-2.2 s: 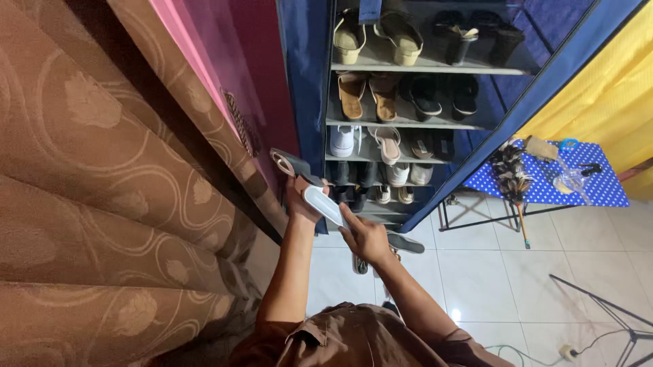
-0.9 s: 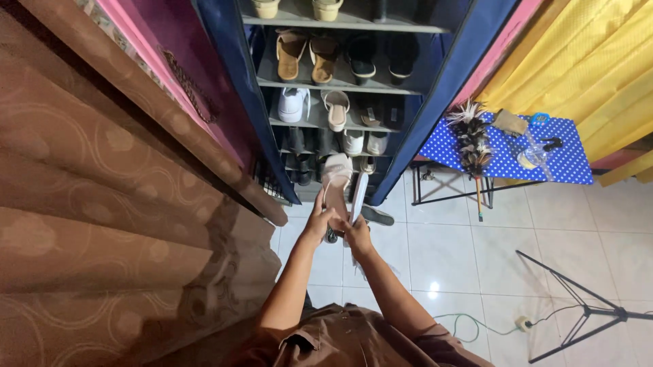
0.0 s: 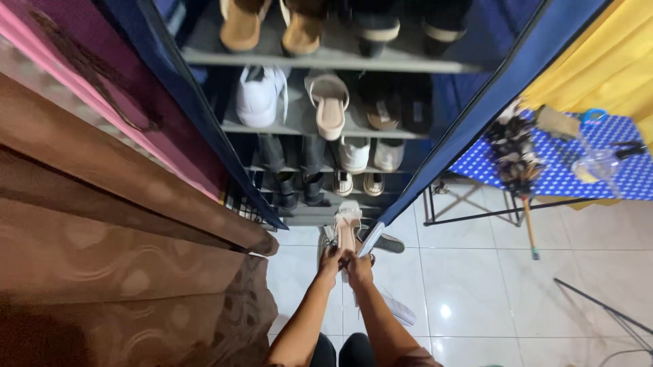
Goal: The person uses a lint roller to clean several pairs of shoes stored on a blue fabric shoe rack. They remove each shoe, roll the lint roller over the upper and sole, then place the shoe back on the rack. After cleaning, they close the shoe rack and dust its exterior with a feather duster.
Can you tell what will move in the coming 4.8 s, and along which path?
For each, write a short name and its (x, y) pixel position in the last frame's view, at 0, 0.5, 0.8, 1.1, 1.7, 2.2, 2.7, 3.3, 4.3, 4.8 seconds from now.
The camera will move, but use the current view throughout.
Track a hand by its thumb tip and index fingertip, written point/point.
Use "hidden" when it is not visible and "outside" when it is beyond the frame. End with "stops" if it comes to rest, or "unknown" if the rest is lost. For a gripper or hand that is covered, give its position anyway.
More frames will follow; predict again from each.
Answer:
white shoe brush: (370, 240) (357, 191) (351, 192) (357, 216) (397, 115) (358, 111) (376, 125) (431, 171) (508, 157) (465, 210)
beige heeled sandal: (348, 226) (335, 194) (335, 195) (336, 179) (336, 179) hidden hidden hidden hidden hidden
beige heeled sandal: (329, 104) (329, 104) (329, 104) (329, 104) (329, 104) (324, 111) (343, 122) (377, 175) (414, 213) (385, 245)
left hand: (344, 245)/(342, 245) (335, 197)/(337, 190) (331, 197)/(333, 193) (324, 204)/(327, 201) (317, 119)/(320, 115) (326, 101)/(317, 114) (327, 169)/(324, 153) (371, 178)/(389, 184) (382, 202)/(421, 216) (365, 232)/(397, 219)
right hand: (347, 249)/(348, 248) (338, 193)/(339, 195) (338, 195)/(341, 192) (337, 226)/(339, 229) (359, 136)/(366, 136) (337, 119)/(339, 111) (346, 154)/(355, 144) (412, 228)/(415, 213) (510, 223)/(516, 165) (500, 253)/(532, 193)

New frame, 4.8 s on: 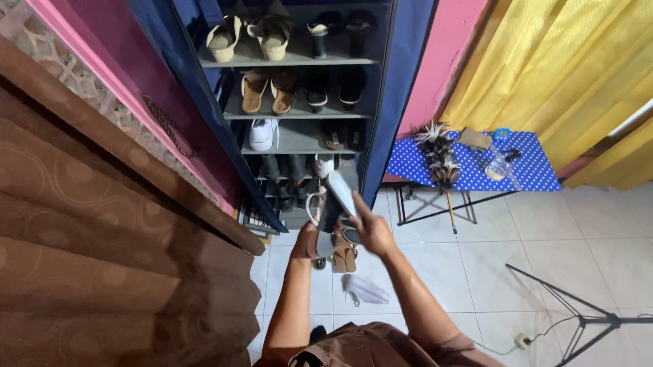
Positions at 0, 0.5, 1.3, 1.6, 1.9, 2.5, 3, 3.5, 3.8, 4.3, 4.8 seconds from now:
white shoe brush: (342, 194) (361, 189) (350, 200) (350, 197) (344, 205) (358, 199) (341, 202) (363, 188) (329, 216) (306, 229) (323, 194)
beige heeled sandal: (326, 218) (328, 218) (325, 223) (326, 218) (325, 221) (331, 217) (332, 220) (327, 212) (302, 196) (297, 197) (310, 212)
left hand: (317, 212)/(334, 206) (307, 224)/(330, 220) (314, 222)/(334, 221) (314, 219)/(334, 219) (316, 218)/(334, 216) (318, 214)/(337, 220) (319, 217)/(339, 217) (311, 216)/(330, 215) (291, 203)/(302, 197) (291, 201)/(301, 195) (299, 216)/(312, 203)
right hand: (358, 210)/(363, 186) (364, 214)/(371, 191) (353, 229)/(361, 199) (353, 226)/(362, 197) (349, 233)/(353, 204) (363, 230)/(367, 206) (360, 223)/(366, 199) (367, 213)/(376, 194) (340, 242)/(344, 218) (319, 251)/(323, 226) (327, 222)/(336, 199)

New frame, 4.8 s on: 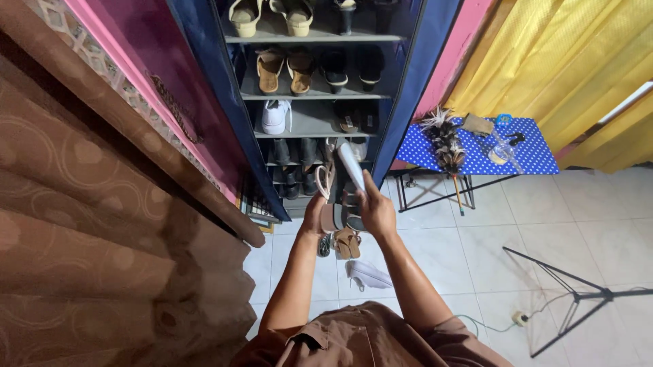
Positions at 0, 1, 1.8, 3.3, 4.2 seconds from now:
white shoe brush: (351, 165) (392, 215) (375, 217) (341, 245) (337, 252)
beige heeled sandal: (329, 191) (375, 219) (358, 207) (353, 196) (353, 196)
left hand: (325, 190)/(336, 178) (370, 225)/(368, 214) (352, 228)/(356, 221) (333, 242)/(329, 244) (330, 258)/(334, 264)
right hand: (356, 192)/(363, 170) (381, 241)/(384, 238) (358, 225)/(360, 224) (338, 258)/(337, 259) (331, 263)/(332, 265)

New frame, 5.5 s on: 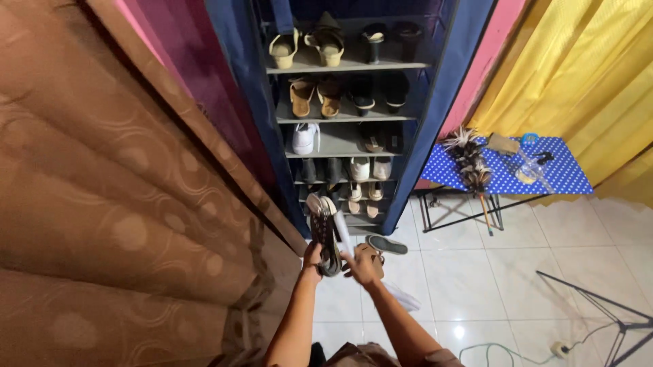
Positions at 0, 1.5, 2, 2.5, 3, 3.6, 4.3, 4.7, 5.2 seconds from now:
white shoe brush: (344, 234) (381, 173) (369, 184) (359, 202) (359, 189) (370, 189) (364, 192) (371, 176) (377, 161)
dark canvas sneaker with white toe: (323, 233) (357, 211) (344, 209) (343, 192) (333, 188) (345, 193) (345, 194) (351, 201) (356, 205)
left hand: (321, 236)/(326, 232) (346, 203)/(373, 225) (337, 208)/(357, 216) (339, 185)/(371, 192) (329, 191)/(346, 188) (338, 197)/(353, 199) (332, 194)/(338, 189) (345, 207)/(349, 199) (343, 208)/(344, 209)
right hand: (341, 251)/(344, 254) (381, 196)/(384, 203) (376, 202)/(378, 207) (364, 218)/(361, 217) (366, 208)/(368, 218) (377, 210)/(375, 225) (374, 210)/(373, 226) (378, 195)/(379, 212) (380, 180)/(390, 189)

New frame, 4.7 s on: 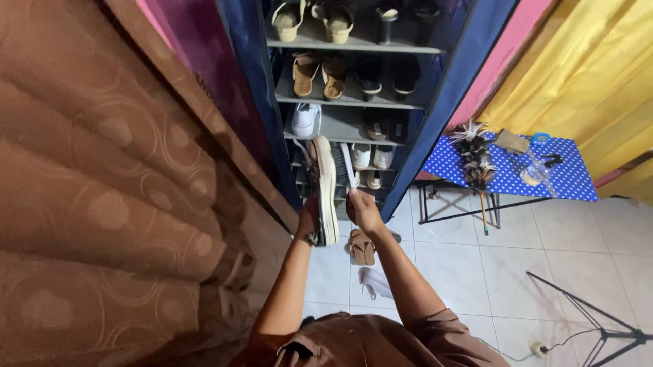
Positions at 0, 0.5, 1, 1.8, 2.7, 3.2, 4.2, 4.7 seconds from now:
white shoe brush: (348, 166) (354, 152) (326, 218) (346, 258) (326, 211) (353, 237) (382, 234) (370, 250)
dark canvas sneaker with white toe: (322, 191) (327, 196) (307, 213) (319, 251) (312, 212) (303, 214) stops
dark canvas sneaker with white toe: (393, 238) (393, 238) (393, 238) (393, 238) (393, 238) (393, 238) (364, 238) (359, 245)
left hand: (321, 195)/(327, 187) (318, 196)/(320, 197) (305, 214)/(303, 212) (325, 262)/(326, 265) (313, 223)/(313, 219) (339, 243)/(340, 242) (363, 251)/(363, 252) (362, 256)/(357, 254)
right hand: (353, 188)/(353, 205) (354, 173)/(365, 182) (313, 236)/(320, 244) (327, 266)/(324, 272) (316, 212)/(315, 215) (343, 246)/(348, 246) (375, 243)/(380, 245) (364, 262)/(365, 262)

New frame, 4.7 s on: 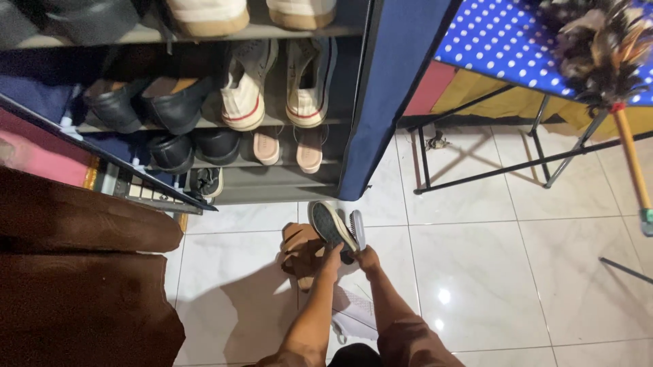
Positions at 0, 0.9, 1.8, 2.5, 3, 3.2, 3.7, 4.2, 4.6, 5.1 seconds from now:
white shoe brush: (357, 229) (303, 326) hidden hidden hidden hidden hidden hidden hidden hidden
left hand: (343, 242)/(335, 237) (275, 313)/(293, 288) unknown
right hand: (348, 252)/(350, 250) outside unknown

